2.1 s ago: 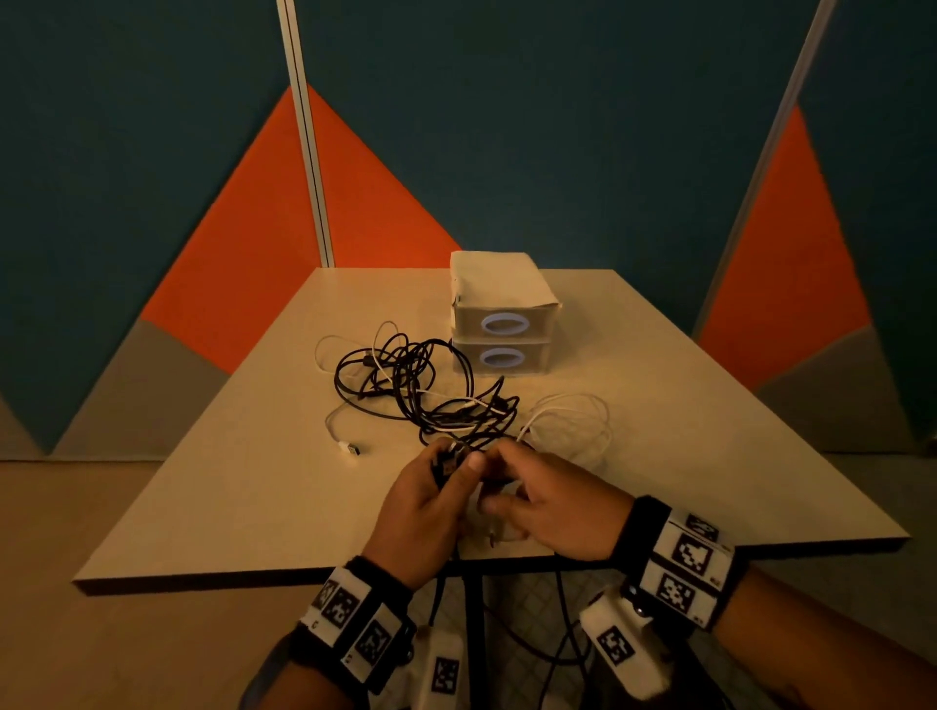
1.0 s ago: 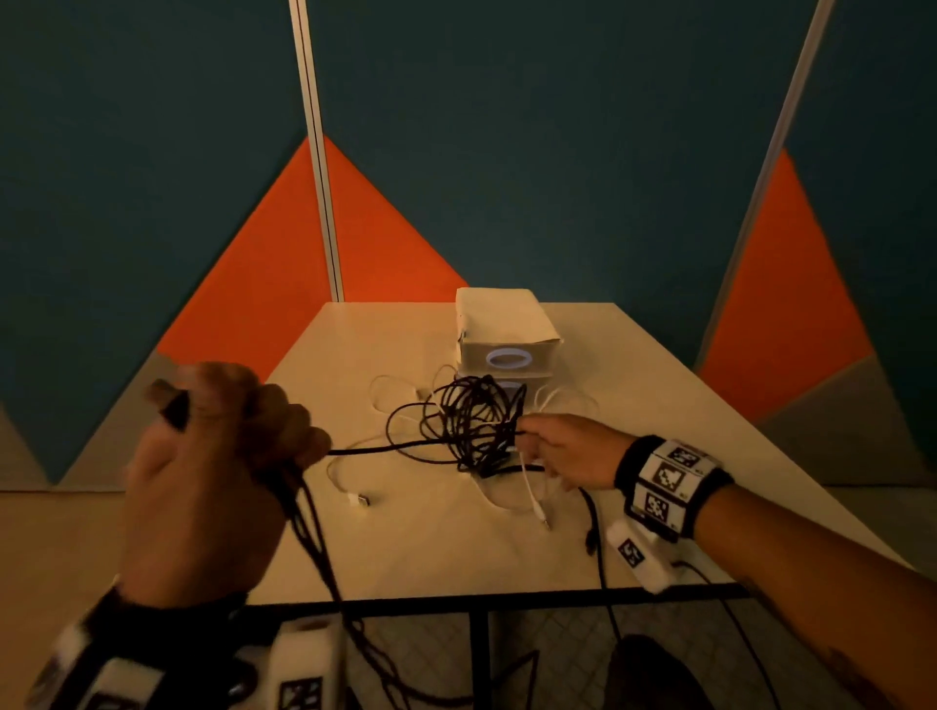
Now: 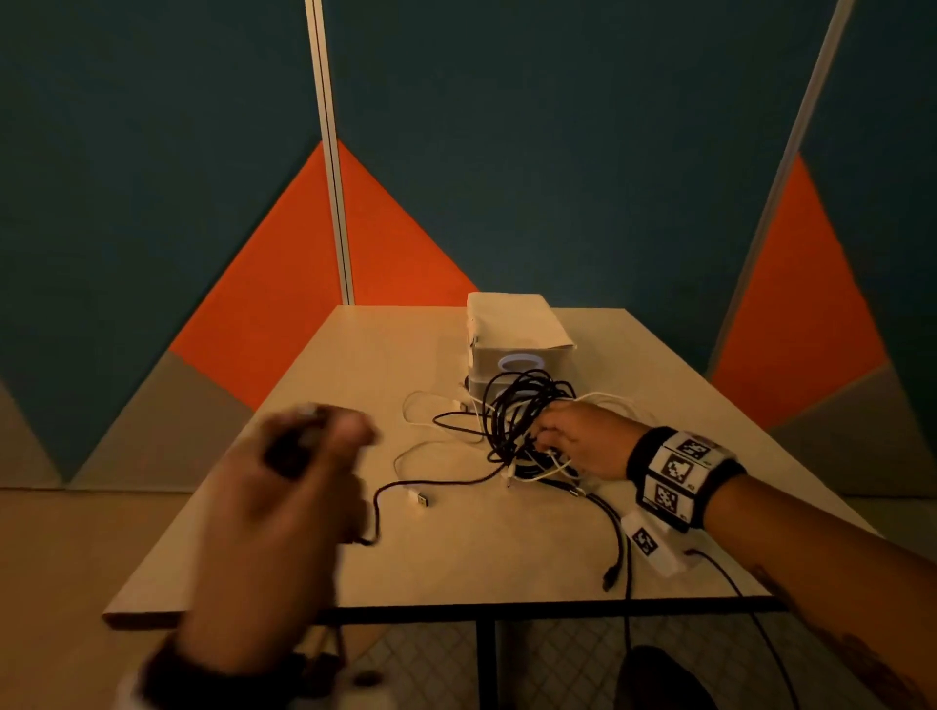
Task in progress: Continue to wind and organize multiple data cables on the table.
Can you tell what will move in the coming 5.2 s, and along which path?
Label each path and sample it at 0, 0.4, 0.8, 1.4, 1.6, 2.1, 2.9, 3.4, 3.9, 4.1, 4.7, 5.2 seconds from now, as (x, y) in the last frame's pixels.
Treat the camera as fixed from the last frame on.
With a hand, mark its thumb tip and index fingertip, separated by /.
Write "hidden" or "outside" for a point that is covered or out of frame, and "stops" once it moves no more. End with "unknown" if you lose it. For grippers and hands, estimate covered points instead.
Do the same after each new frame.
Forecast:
tangled bunch of black and white cables: hidden (517, 420) (520, 436) (484, 437) (495, 443) (486, 445) (508, 455) (543, 427) (516, 458) (512, 463) (498, 471) (506, 478)

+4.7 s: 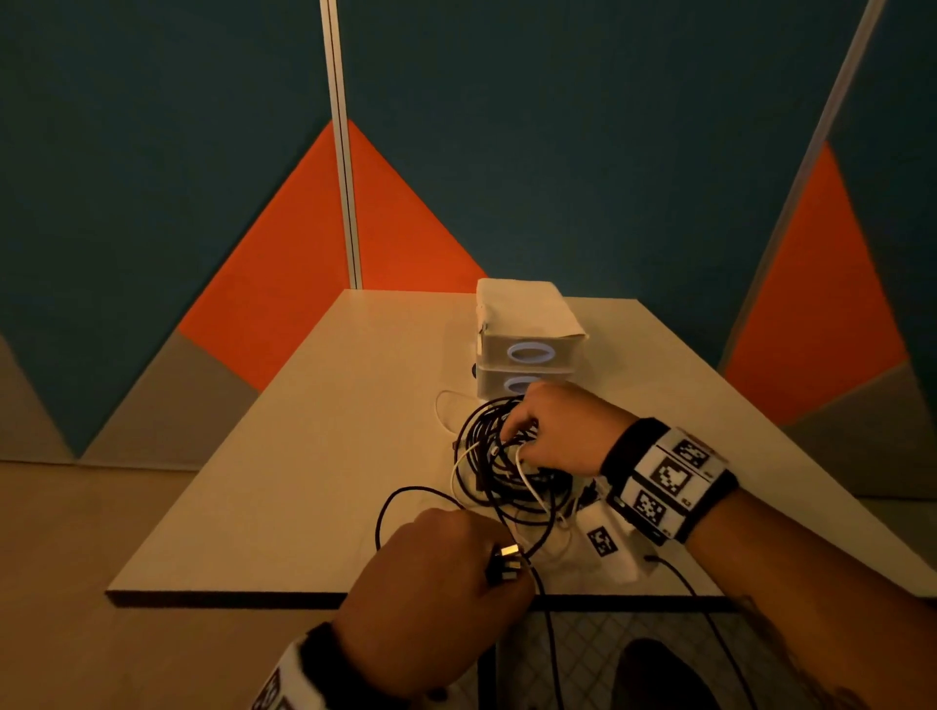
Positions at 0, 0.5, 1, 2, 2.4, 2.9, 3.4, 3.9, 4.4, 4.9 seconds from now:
tangled bunch of black and white cables: (507, 461) (515, 468) (517, 473) (537, 474) (538, 476) (544, 474) (534, 478) (530, 473) stops
left hand: (532, 565)/(499, 597) (542, 572)/(511, 608) (552, 584)/(517, 595) (539, 580)/(518, 593) (536, 594)/(505, 624) (526, 578)/(502, 606) (536, 486)/(514, 507) (529, 476)/(507, 499) (519, 481)/(502, 496) (511, 464)/(489, 490)
right hand: (514, 451)/(498, 439) (543, 452)/(512, 457) (528, 490)/(532, 488) (561, 466)/(546, 455) (585, 473)/(559, 439) (568, 457)/(567, 445) (539, 457)/(534, 449) (545, 472)/(536, 465) (546, 444)/(544, 443) (571, 462)/(551, 470)

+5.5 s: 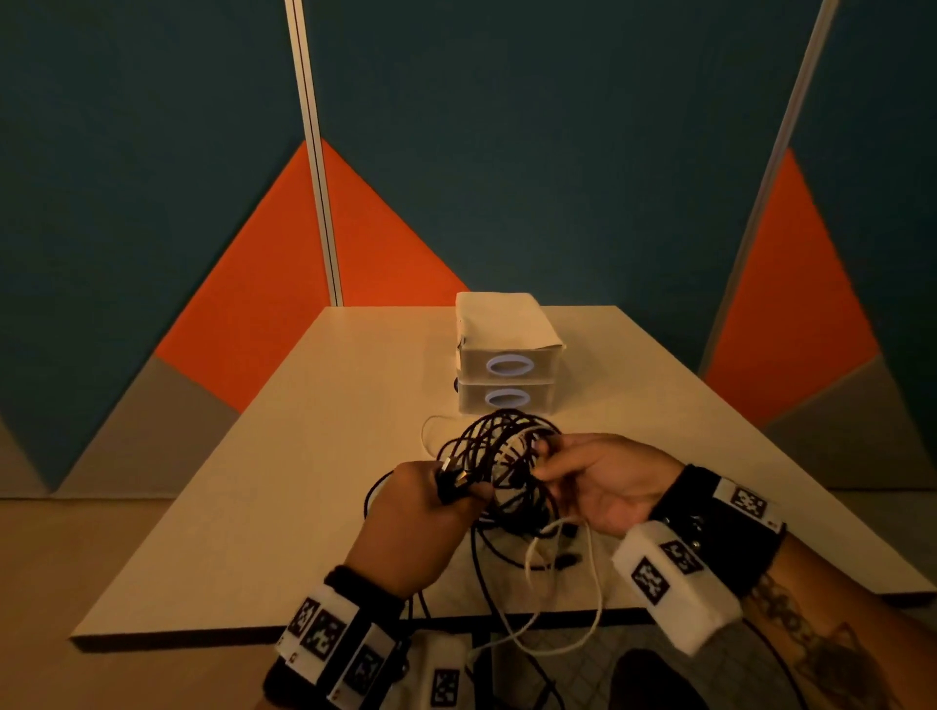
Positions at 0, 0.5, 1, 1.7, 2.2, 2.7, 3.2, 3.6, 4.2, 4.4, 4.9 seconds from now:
tangled bunch of black and white cables: (505, 471) (511, 459) (526, 441) (493, 462) (493, 464) (483, 479) (492, 433) (495, 411) (513, 405) (492, 388) (484, 459)
left hand: (490, 486)/(468, 517) (461, 466)/(425, 502) (326, 440)/(294, 468) (455, 385)/(436, 443) (470, 403)/(452, 433) (384, 340)/(398, 359) (388, 367)/(399, 391) (362, 356)/(372, 375) (351, 369)/(369, 396) (341, 363)/(354, 392) (438, 385)/(399, 442)
right hand: (526, 482)/(522, 458) (546, 392)/(513, 398) (587, 357)/(588, 353) (474, 393)/(448, 401) (480, 436)/(480, 398) (485, 421)/(482, 424) (510, 312)/(520, 321) (510, 324)/(508, 328) (520, 321)/(512, 335) (524, 303)/(523, 308) (478, 372)/(481, 378)

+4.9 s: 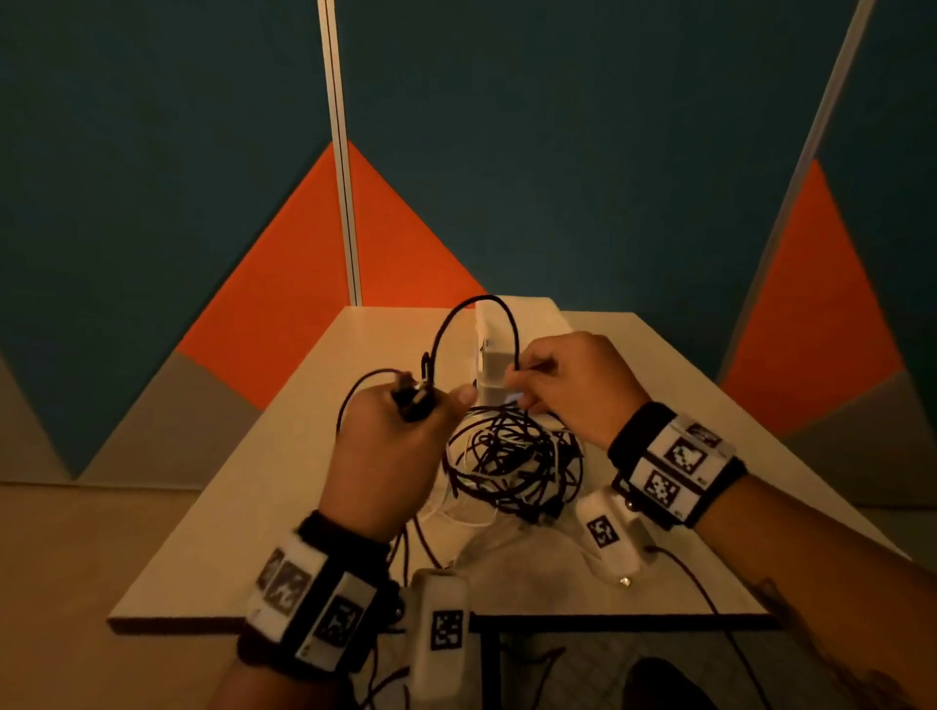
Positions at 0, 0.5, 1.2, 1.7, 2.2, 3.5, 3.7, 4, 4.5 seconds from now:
tangled bunch of black and white cables: (512, 461) (503, 475) (515, 468) (517, 468) (528, 486) (506, 474) (513, 479) (513, 475) (534, 482)
left hand: (470, 386)/(430, 441) (489, 377)/(461, 422) (464, 364)/(429, 418) (529, 450)/(480, 457) (500, 458)/(462, 469) (514, 461)/(477, 453) (514, 470)/(490, 460) (496, 462)/(468, 453) (511, 475)/(477, 466)
right hand: (506, 375)/(509, 381) (493, 450)/(489, 449) (538, 421)/(529, 427) (551, 371)/(536, 385) (565, 385)/(550, 410) (520, 451)/(532, 454) (523, 442)/(532, 454) (553, 437)/(558, 451) (579, 402)/(582, 418)

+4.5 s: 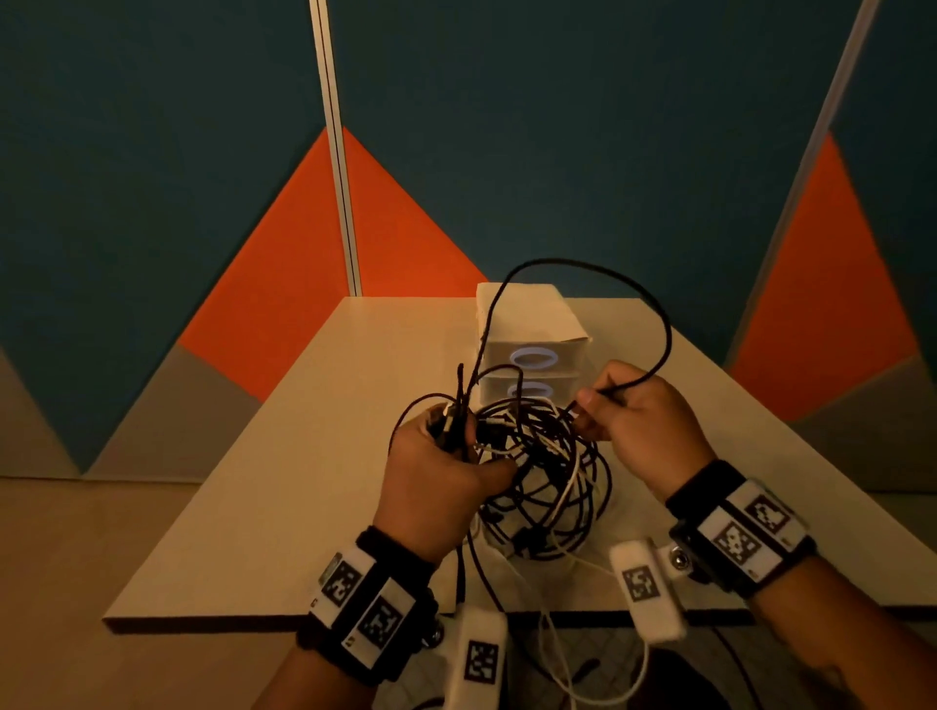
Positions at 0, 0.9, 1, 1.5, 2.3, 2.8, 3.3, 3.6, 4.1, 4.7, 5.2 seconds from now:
tangled bunch of black and white cables: (536, 476) (538, 501) (537, 501) (529, 491) (516, 441) (515, 419) (515, 409) (515, 409) (514, 408) (518, 415) (521, 416)
left hand: (512, 468)/(476, 460) (530, 499)/(534, 467) (526, 499)/(524, 473) (511, 489)/(476, 470) (494, 431)/(471, 405) (505, 407)/(477, 388) (505, 411)/(471, 387) (511, 410)/(476, 386) (506, 409)/(475, 387) (507, 416)/(479, 391) (516, 422)/(488, 392)
right hand: (582, 392)/(586, 408) (537, 445)/(533, 447) (540, 438)/(540, 441) (551, 435)/(564, 417) (536, 453)/(513, 430) (513, 416)/(505, 396) (526, 414)/(522, 398) (518, 427)/(514, 409) (515, 405)/(510, 398) (521, 407)/(512, 389) (525, 403)/(509, 395)

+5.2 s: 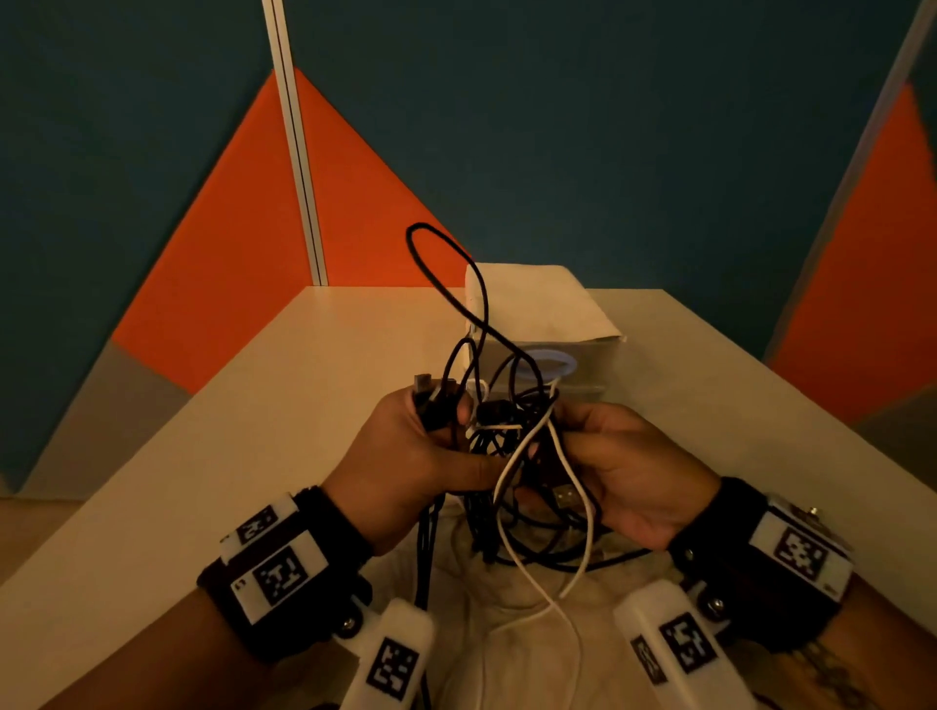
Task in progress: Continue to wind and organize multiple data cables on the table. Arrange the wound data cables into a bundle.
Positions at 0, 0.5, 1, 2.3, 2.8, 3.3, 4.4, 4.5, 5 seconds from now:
tangled bunch of black and white cables: (521, 468) (531, 469) (529, 464) (527, 445) (537, 457) (537, 443) (534, 464) (541, 458) (537, 470)
left hand: (513, 481)/(467, 431) (525, 474)/(472, 425) (513, 474)/(470, 430) (510, 450)/(440, 411) (514, 460)/(444, 420) (506, 447)/(432, 413) (503, 459)/(433, 420) (503, 460)/(435, 423) (495, 456)/(427, 419)
right hand: (527, 447)/(502, 430) (526, 440)/(543, 410) (530, 458)/(527, 438) (610, 374)/(655, 401) (580, 390)/(571, 416) (659, 340)/(662, 365) (734, 296)/(728, 323) (821, 292)/(798, 287) (797, 346)/(779, 370)

